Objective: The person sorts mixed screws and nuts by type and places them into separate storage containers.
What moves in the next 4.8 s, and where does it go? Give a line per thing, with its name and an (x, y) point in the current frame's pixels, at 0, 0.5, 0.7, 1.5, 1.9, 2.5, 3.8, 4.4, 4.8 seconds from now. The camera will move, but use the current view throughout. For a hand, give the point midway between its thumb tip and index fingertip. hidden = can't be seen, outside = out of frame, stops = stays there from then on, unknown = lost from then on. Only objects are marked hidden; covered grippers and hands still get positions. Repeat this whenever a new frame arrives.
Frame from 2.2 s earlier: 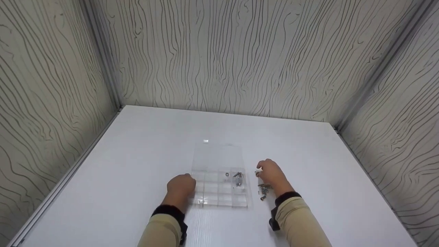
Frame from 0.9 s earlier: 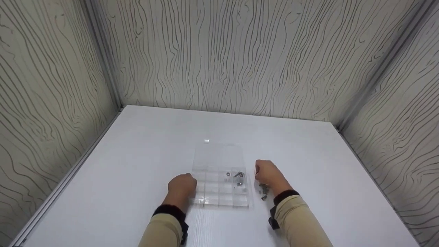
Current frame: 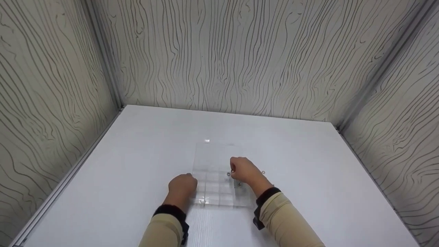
large silver hex nut: (232, 171) (224, 175) stops
small silver nut: hidden hidden hidden (262, 176) (263, 175) (262, 175) (232, 173) hidden hidden
right hand: (238, 178) (238, 177) (243, 175) (267, 180) (268, 184) (267, 185) (237, 180) (239, 179) (257, 175)

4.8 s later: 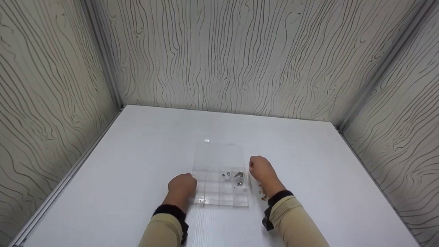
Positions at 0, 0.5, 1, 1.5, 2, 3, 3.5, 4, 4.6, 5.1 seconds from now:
small silver nut: (265, 178) (265, 177) (265, 177) (264, 176) (251, 170) (230, 172) hidden hidden hidden hidden
right hand: (256, 175) (269, 179) (271, 184) (270, 183) (257, 178) (235, 178) (240, 178) (256, 175) (264, 178) (264, 183)

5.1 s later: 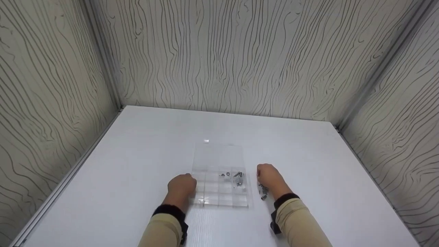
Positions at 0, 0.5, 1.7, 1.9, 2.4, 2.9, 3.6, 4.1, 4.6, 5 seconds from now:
small silver nut: (259, 174) (259, 174) (234, 170) (231, 171) (230, 172) (226, 173) stops
right hand: (264, 183) (266, 183) (240, 178) (237, 179) (236, 179) (253, 177) (266, 178) (266, 182) (267, 183) (263, 178)

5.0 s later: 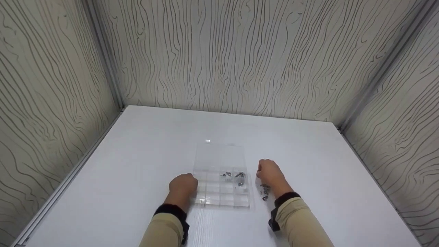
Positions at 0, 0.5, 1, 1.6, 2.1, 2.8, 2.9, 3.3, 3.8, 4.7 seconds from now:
small silver nut: (259, 171) (242, 169) (232, 172) hidden hidden hidden hidden hidden hidden hidden
right hand: (264, 179) (248, 176) (237, 179) (244, 176) (261, 176) (270, 182) (271, 182) (272, 183) (272, 183) (261, 175)

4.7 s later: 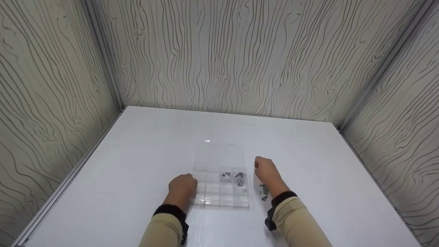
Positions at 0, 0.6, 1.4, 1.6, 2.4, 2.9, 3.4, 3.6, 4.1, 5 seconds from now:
silver hex nut: (256, 168) (235, 169) (232, 172) hidden hidden hidden hidden hidden hidden hidden
silver screw: (271, 185) (271, 185) (271, 185) (270, 185) (265, 184) (263, 183) (262, 184) (262, 183) (254, 174) (237, 174)
right hand: (261, 175) (240, 177) (237, 177) (243, 176) (268, 186) (269, 191) (269, 190) (269, 189) (261, 183) (243, 180)

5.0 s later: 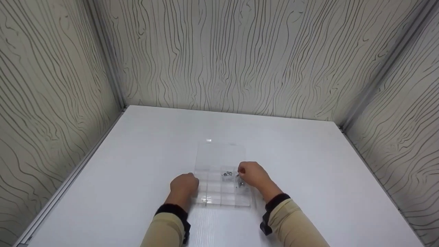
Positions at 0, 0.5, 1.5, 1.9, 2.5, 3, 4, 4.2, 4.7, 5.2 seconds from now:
silver screw: (273, 187) (273, 187) (273, 187) (270, 185) (268, 183) (258, 175) (241, 173) (241, 174) hidden hidden
right hand: (245, 179) (249, 178) (278, 191) (278, 192) (277, 191) (263, 181) (248, 179) (251, 178) (266, 179) (276, 189)

